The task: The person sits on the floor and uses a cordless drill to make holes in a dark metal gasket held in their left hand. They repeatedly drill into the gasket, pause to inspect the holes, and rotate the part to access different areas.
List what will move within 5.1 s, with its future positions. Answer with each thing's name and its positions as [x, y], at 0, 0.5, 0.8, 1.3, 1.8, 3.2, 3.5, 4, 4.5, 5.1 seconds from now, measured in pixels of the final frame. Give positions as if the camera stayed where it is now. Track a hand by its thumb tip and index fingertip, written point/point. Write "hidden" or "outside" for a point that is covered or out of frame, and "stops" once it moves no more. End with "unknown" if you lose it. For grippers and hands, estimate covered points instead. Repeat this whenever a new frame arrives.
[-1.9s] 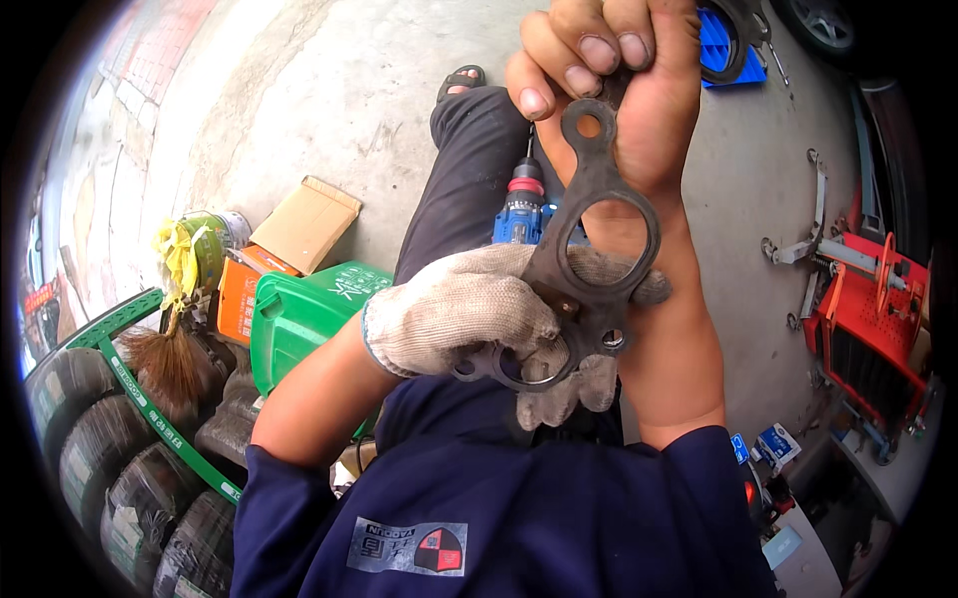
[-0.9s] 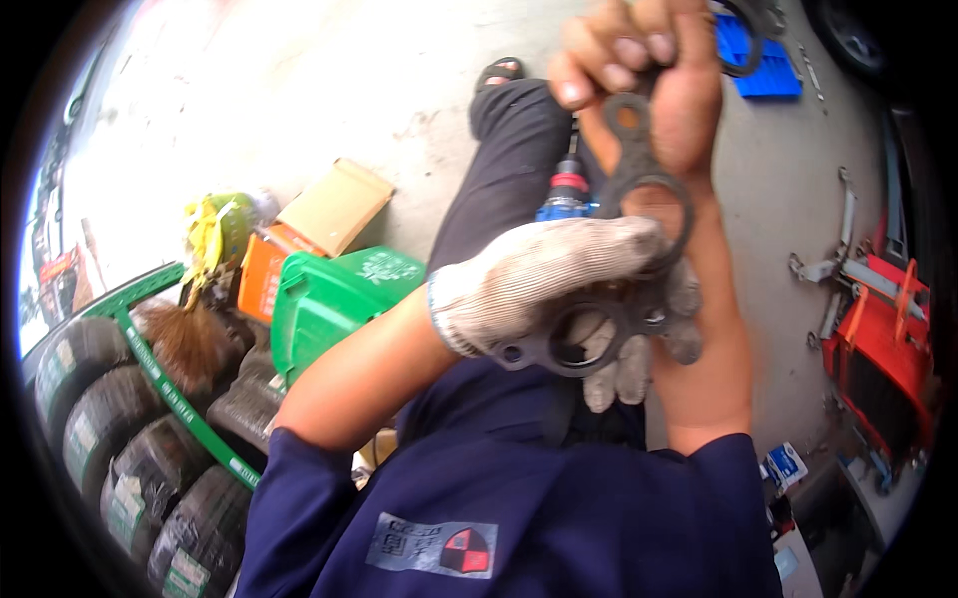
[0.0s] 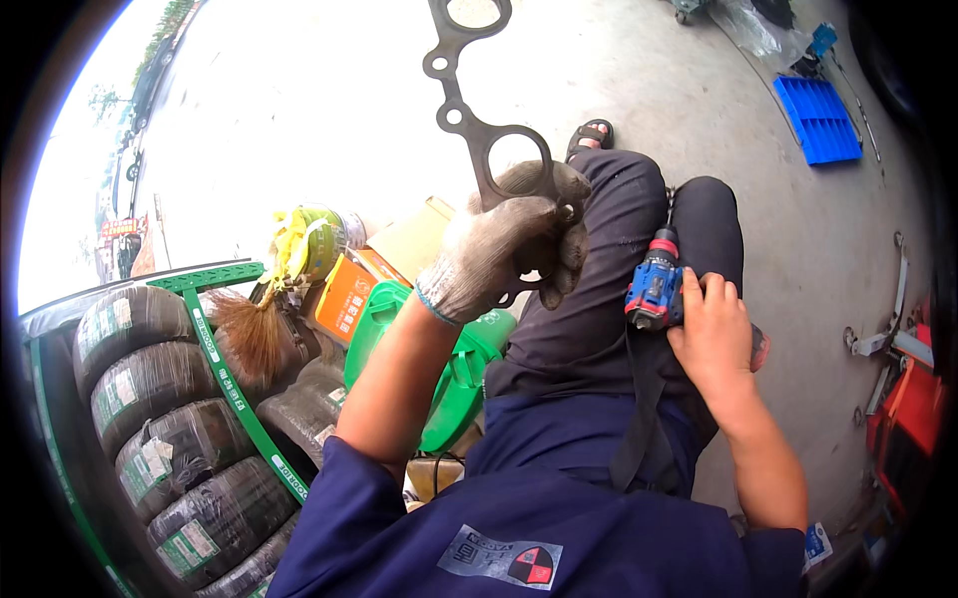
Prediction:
dark metal gasket: [451, 93] [407, 97] [436, 122] [454, 170] [434, 137] [463, 134] [465, 107] [496, 80] [538, 73] [552, 61]
blue and red cordless drill: [656, 287] [725, 419] [663, 409] [662, 413] [660, 418] [777, 446] [663, 378] [666, 368] stops
left hand: [551, 205]/[577, 195] [525, 180]/[552, 160] [548, 204]/[566, 172] [566, 251]/[588, 197] [601, 232]/[589, 150] [581, 195]/[589, 172] [588, 170]/[596, 145] [627, 141]/[643, 105] [704, 188]/[695, 115] [716, 241]/[717, 202]
right hand: [686, 330]/[694, 276] [694, 422]/[692, 400] [672, 385]/[684, 335] [643, 409]/[667, 351] [656, 401]/[685, 342] [720, 442]/[731, 403] [699, 384]/[698, 327] [677, 296]/[649, 274] [701, 305]/[635, 291] [674, 314]/[637, 304]

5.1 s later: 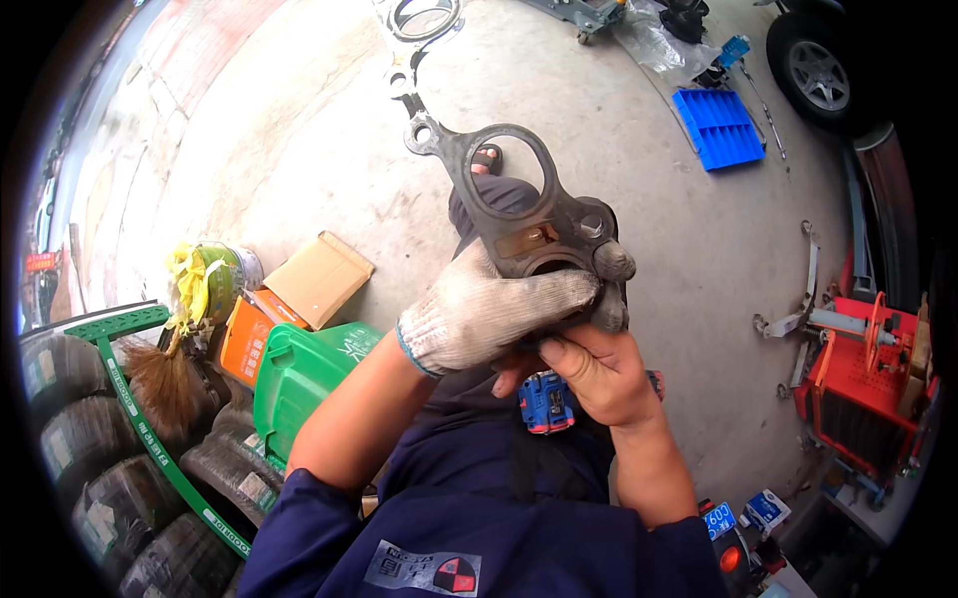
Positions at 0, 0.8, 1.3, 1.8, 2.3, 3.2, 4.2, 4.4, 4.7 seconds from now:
dark metal gasket: [413, 108] [391, 96] [350, 134] [370, 191] [401, 184] [491, 166] [426, 145] [442, 139] [473, 149]
blue and red cordless drill: [546, 398] [546, 398] [549, 388] [616, 390] [577, 380] [622, 340] [656, 364] [639, 345] [617, 325]
left hand: [577, 276]/[583, 233] [572, 306]/[582, 275] [498, 258]/[498, 255] [474, 272]/[486, 243] [477, 269]/[482, 252] [531, 259]/[534, 263] [508, 257]/[515, 250] [515, 244]/[520, 246] [518, 263]/[523, 263]
right hand: [545, 347]/[509, 340] [583, 251]/[573, 242] [598, 397]/[588, 347] [592, 410]/[597, 383] [574, 387]/[589, 352] [599, 382]/[608, 366] [636, 408]/[632, 399] [619, 396]/[622, 379] [597, 368]/[601, 355]

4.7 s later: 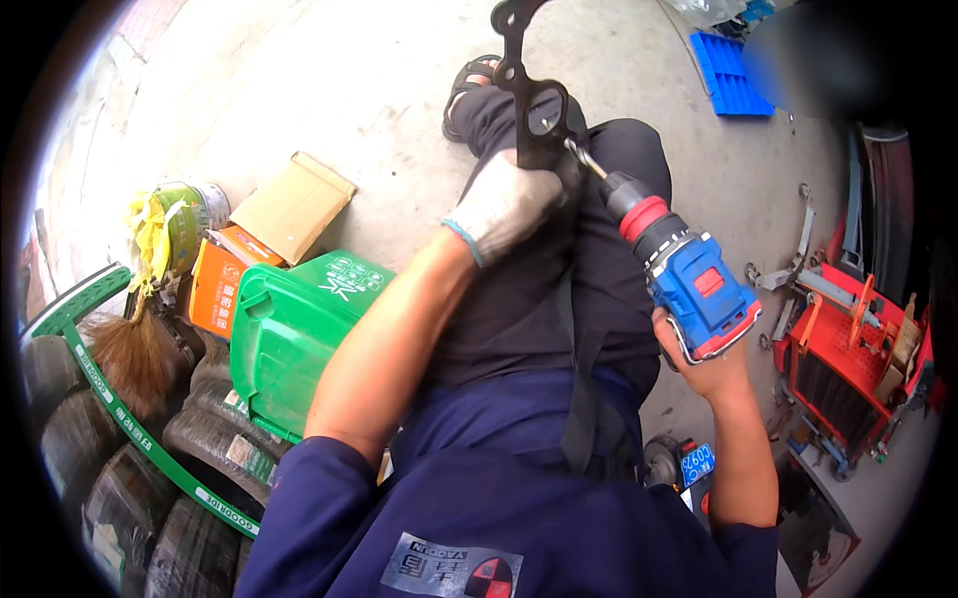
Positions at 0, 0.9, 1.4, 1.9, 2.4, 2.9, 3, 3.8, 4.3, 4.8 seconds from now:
dark metal gasket: [513, 49] [665, 98] [662, 121] [583, 81] [564, 57] [435, 31] [399, 29] [433, 2] outside outside
blue and red cordless drill: [689, 277] [694, 272] [684, 312] [685, 305] [650, 322] [691, 317] [629, 281] [550, 231] stops
left hand: [558, 187]/[563, 188] [584, 210]/[591, 211] [587, 203]/[595, 208] [582, 200]/[591, 206] [576, 199]/[587, 200] [533, 204]/[562, 188] [517, 214]/[555, 193] [630, 393]/[657, 313] [615, 423]/[634, 344] [615, 389]/[642, 315]
right hand: [656, 321]/[663, 306] [663, 323]/[681, 296] [648, 357]/[662, 343] [649, 351]/[658, 343] [618, 365]/[645, 330] [669, 356]/[707, 296] [656, 330]/[678, 266] [666, 223]/[638, 225] [747, 225]/[722, 216] [746, 231]/[732, 198]

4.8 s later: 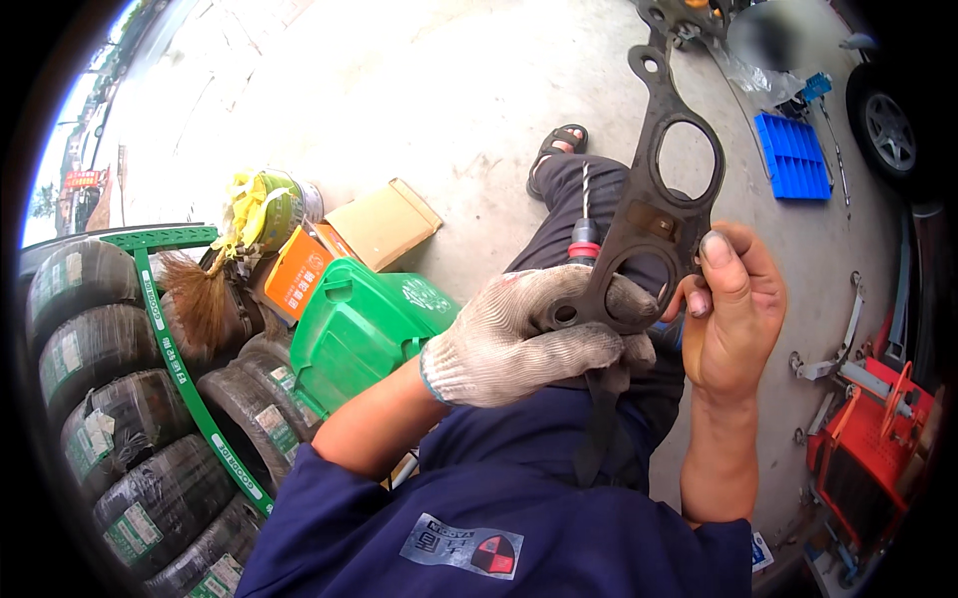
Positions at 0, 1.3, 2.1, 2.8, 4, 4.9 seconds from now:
dark metal gasket: [659, 40] [698, 57] [497, 96] [506, 104] [574, 161] [584, 178]
blue and red cordless drill: [587, 263] [587, 263] [592, 312] [679, 371] [653, 337] [649, 347]
left hand: [606, 348]/[636, 306] [597, 300]/[618, 290] [584, 186]/[610, 193] [566, 177]/[580, 174] [611, 206]/[617, 193] [622, 220]/[627, 208]
right hand: [714, 245]/[705, 224] [720, 255]/[696, 253] [635, 329]/[637, 276] [650, 393]/[661, 362] [640, 367]/[675, 336] [644, 375]/[676, 357]

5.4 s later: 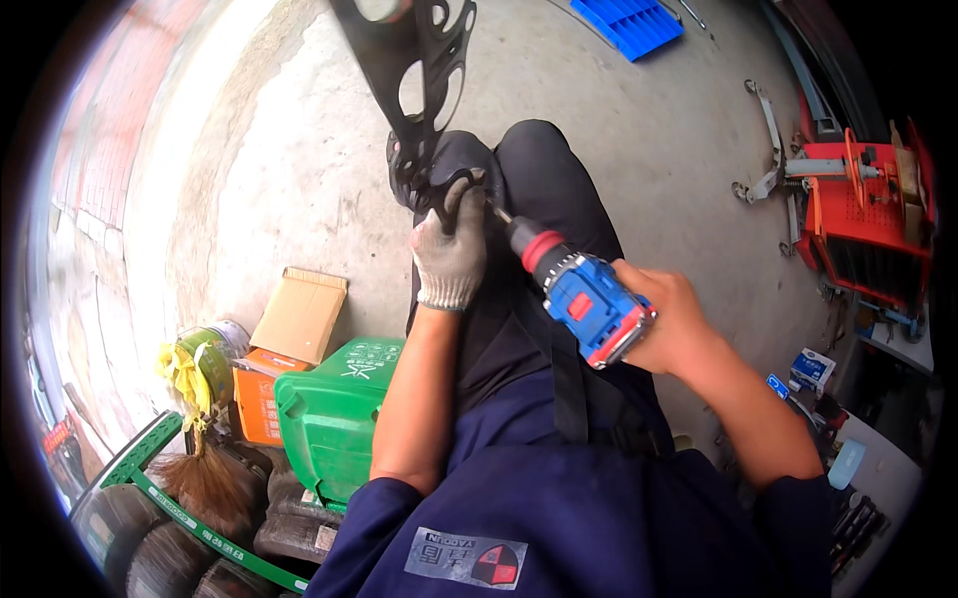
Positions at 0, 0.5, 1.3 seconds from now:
dark metal gasket: [413, 176] [328, 171] [334, 171]
blue and red cordless drill: [587, 299] [705, 308] [553, 278]
left hand: [470, 192]/[468, 175] [418, 173]/[434, 166] [417, 181]/[431, 169]
right hand: [590, 332]/[613, 294] [670, 346]/[659, 332] [566, 311]/[573, 260]

